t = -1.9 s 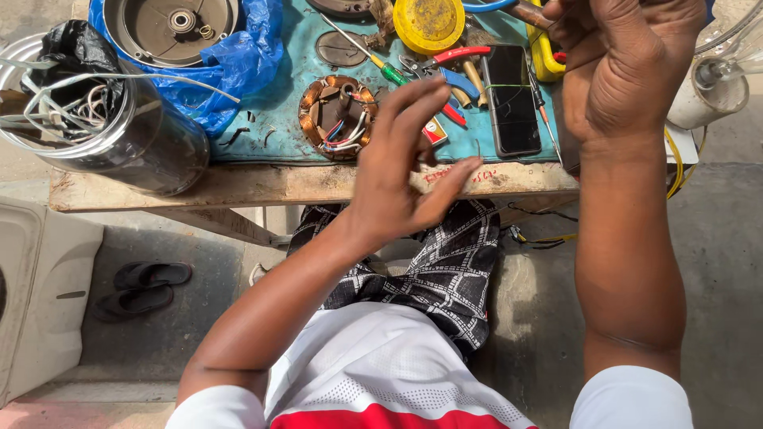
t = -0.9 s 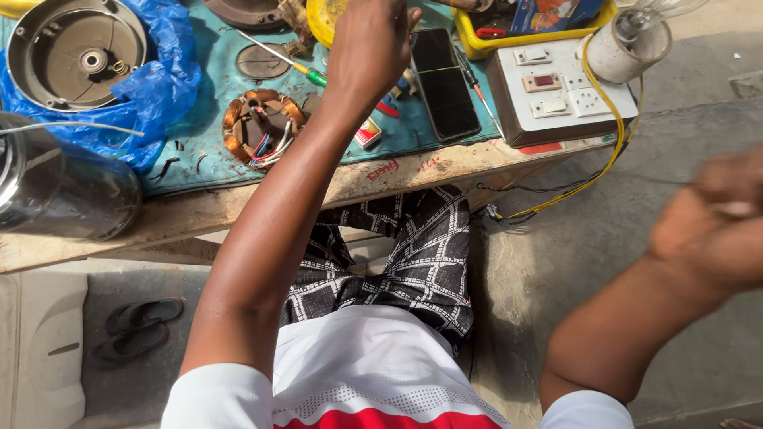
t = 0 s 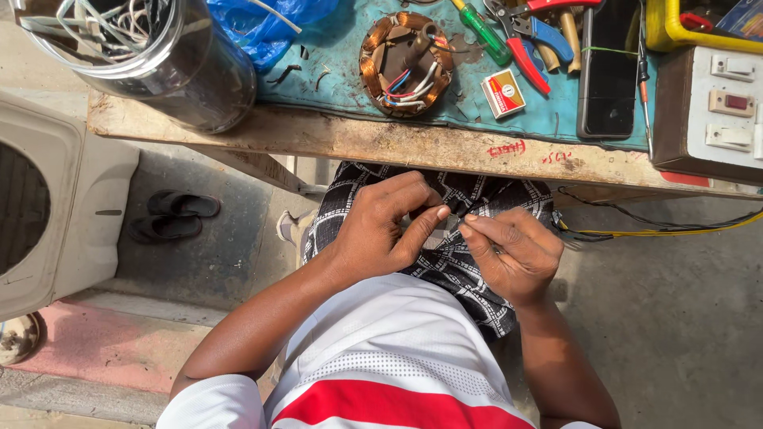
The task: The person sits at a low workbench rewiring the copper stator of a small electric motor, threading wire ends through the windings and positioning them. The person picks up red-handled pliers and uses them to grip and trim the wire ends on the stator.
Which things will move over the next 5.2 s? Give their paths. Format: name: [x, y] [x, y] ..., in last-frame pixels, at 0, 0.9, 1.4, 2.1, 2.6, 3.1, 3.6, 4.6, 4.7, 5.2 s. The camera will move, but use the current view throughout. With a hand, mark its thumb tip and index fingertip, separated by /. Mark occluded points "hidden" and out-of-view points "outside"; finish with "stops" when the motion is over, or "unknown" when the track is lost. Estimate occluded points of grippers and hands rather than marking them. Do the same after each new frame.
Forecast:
thin dark wire strand: [454, 218] [425, 124] [427, 119] [427, 110] [424, 105] [421, 105] [421, 103] [427, 123] [427, 123] [429, 87]
left hand: [442, 213]/[435, 210] [410, 107]/[410, 93] [416, 108]/[412, 98] [415, 112]/[411, 99] [415, 115]/[410, 99] [416, 116]/[411, 98] [416, 113]/[410, 96] stops
right hand: [464, 226]/[474, 216] [436, 141]/[442, 140] [435, 127]/[444, 129] [434, 118]/[443, 116] [427, 116]/[433, 108] [424, 120]/[429, 111] [425, 116]/[429, 101] [431, 79]/[448, 48] [428, 87]/[441, 45] [438, 81]/[458, 54]

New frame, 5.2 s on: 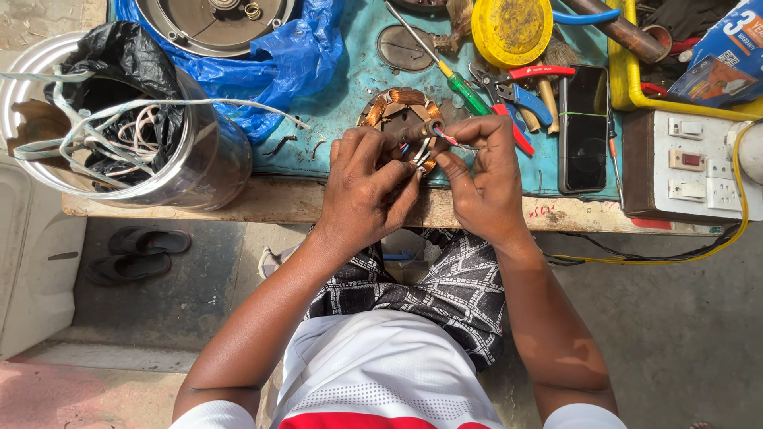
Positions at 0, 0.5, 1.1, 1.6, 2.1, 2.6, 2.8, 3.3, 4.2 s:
copper-wound motor stator: [401, 130] [407, 133] [407, 145] [417, 140] [422, 143] [420, 139] [419, 136] [415, 137] [403, 130]
thin dark wire strand: [429, 161] [429, 190] hidden hidden hidden [428, 116] [421, 115] [418, 132] [425, 121]
left hand: [414, 181]/[407, 172] [414, 181]/[413, 167] [403, 183]/[406, 167] [415, 130]/[405, 127] [418, 115]/[412, 109] [422, 130]/[425, 120] [414, 137]/[413, 110] [409, 129]/[392, 105] [415, 185]/[430, 163]
right hand: [437, 154]/[457, 133] [435, 200]/[447, 180] [421, 153]/[425, 142] [417, 121]/[420, 112] [432, 134]/[433, 127] [424, 122]/[431, 108] [426, 126]/[426, 106] [431, 148]/[431, 140] [431, 108]/[437, 107]

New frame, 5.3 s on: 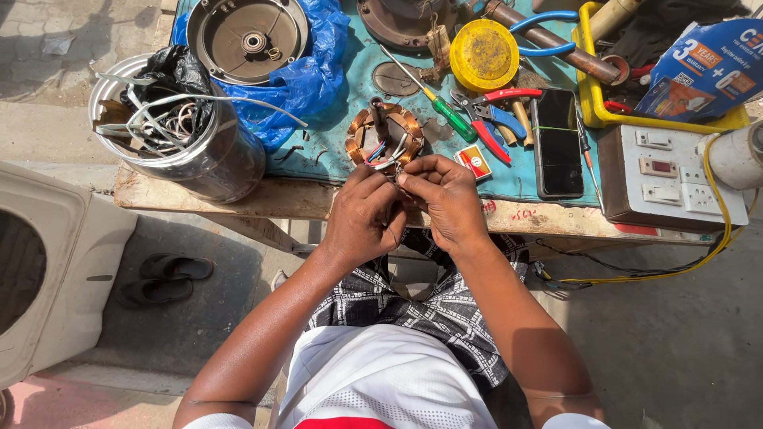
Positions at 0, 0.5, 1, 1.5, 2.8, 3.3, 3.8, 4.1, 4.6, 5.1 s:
thin dark wire strand: [396, 178] [390, 179] [396, 162] [380, 122] [396, 152] [398, 140] [424, 146] [402, 141] [383, 130] [366, 129]
left hand: [398, 206]/[396, 196] [366, 146]/[364, 159] [382, 165]/[380, 153] [398, 139]/[380, 122] [403, 141]/[397, 151] [405, 149]/[405, 154] [399, 161]/[390, 148] [399, 144]/[391, 140] [397, 147]/[398, 144] [371, 144]/[365, 143]
right hand: [404, 178]/[408, 168] [401, 192]/[401, 182] [403, 166]/[402, 165] [415, 156]/[411, 158] [428, 195]/[410, 174] [406, 141]/[402, 136] [394, 134]/[392, 122] [413, 138]/[410, 121] [407, 150]/[407, 124] [414, 157]/[420, 153]

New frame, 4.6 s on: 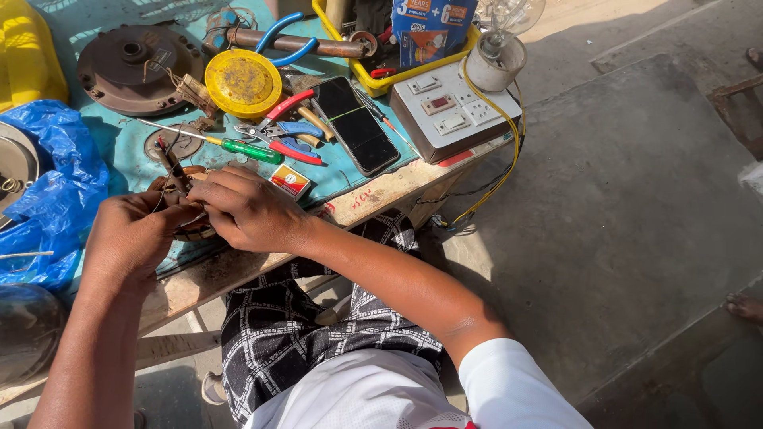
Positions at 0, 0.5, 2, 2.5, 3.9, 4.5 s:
thin dark wire strand: [161, 198] [150, 204] [191, 198] stops
left hand: [198, 203]/[201, 200] [176, 213]/[171, 215] [184, 196]/[168, 196] [192, 191]/[206, 192] [196, 193]/[202, 182] [194, 198]/[198, 192]
right hand: [191, 205]/[168, 184] [211, 206]/[213, 199] [208, 194]/[209, 196] [195, 197]/[180, 191] [204, 200]/[187, 188] [203, 201]/[187, 187]

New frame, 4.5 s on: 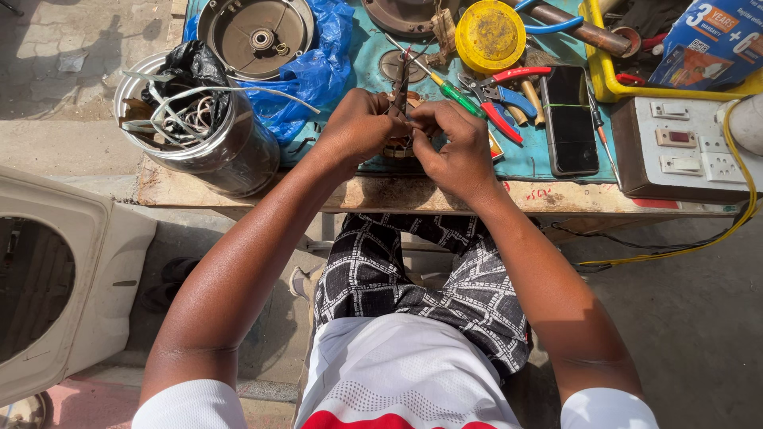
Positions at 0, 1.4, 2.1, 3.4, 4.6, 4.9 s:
thin dark wire strand: [408, 122] [406, 127] hidden [406, 109] [396, 99] [400, 101]
left hand: [413, 127]/[415, 123] [392, 122]/[380, 128] [419, 101]/[415, 86] [415, 128]/[398, 93] [408, 121]/[400, 92] [404, 119]/[402, 95]
right hand: [417, 133]/[415, 116] [417, 113]/[421, 117] [414, 134]/[423, 118] [417, 105]/[441, 68] [500, 136]/[509, 57] [506, 133]/[510, 65]

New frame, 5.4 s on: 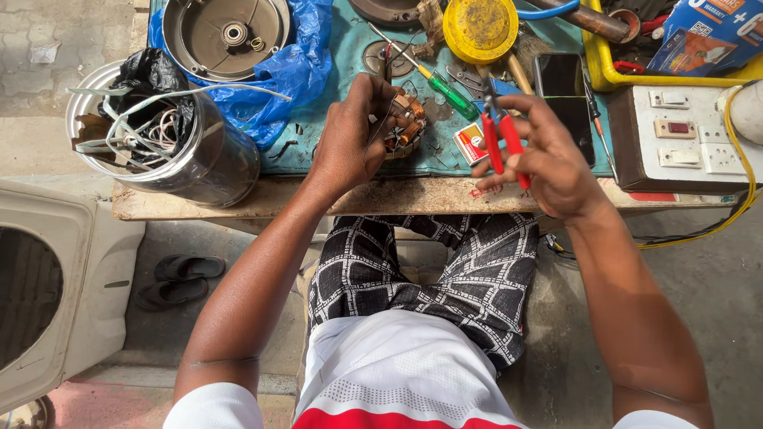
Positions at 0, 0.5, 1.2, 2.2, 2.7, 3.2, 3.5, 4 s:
red-handled cutting pliers: [501, 137] [452, 141] [436, 132] [442, 121] [498, 98] [487, 84] stops
thin dark wire strand: [386, 110] [374, 128] [369, 141] [372, 117] [413, 142] [403, 212] [427, 230] [567, 232]
left hand: [386, 117]/[386, 98] [384, 116]/[385, 94] [388, 116]/[386, 93] [383, 107]/[383, 94] [380, 160]/[388, 143] [399, 267]/[421, 225] [389, 258]/[402, 231] [360, 224]/[362, 213]
right hand: [517, 155]/[496, 109] [482, 159]/[456, 111] [468, 150]/[446, 111] [462, 135]/[459, 100] [493, 119]/[519, 72] [438, 239]/[428, 237] [462, 220]/[458, 230] [613, 153]/[596, 169]

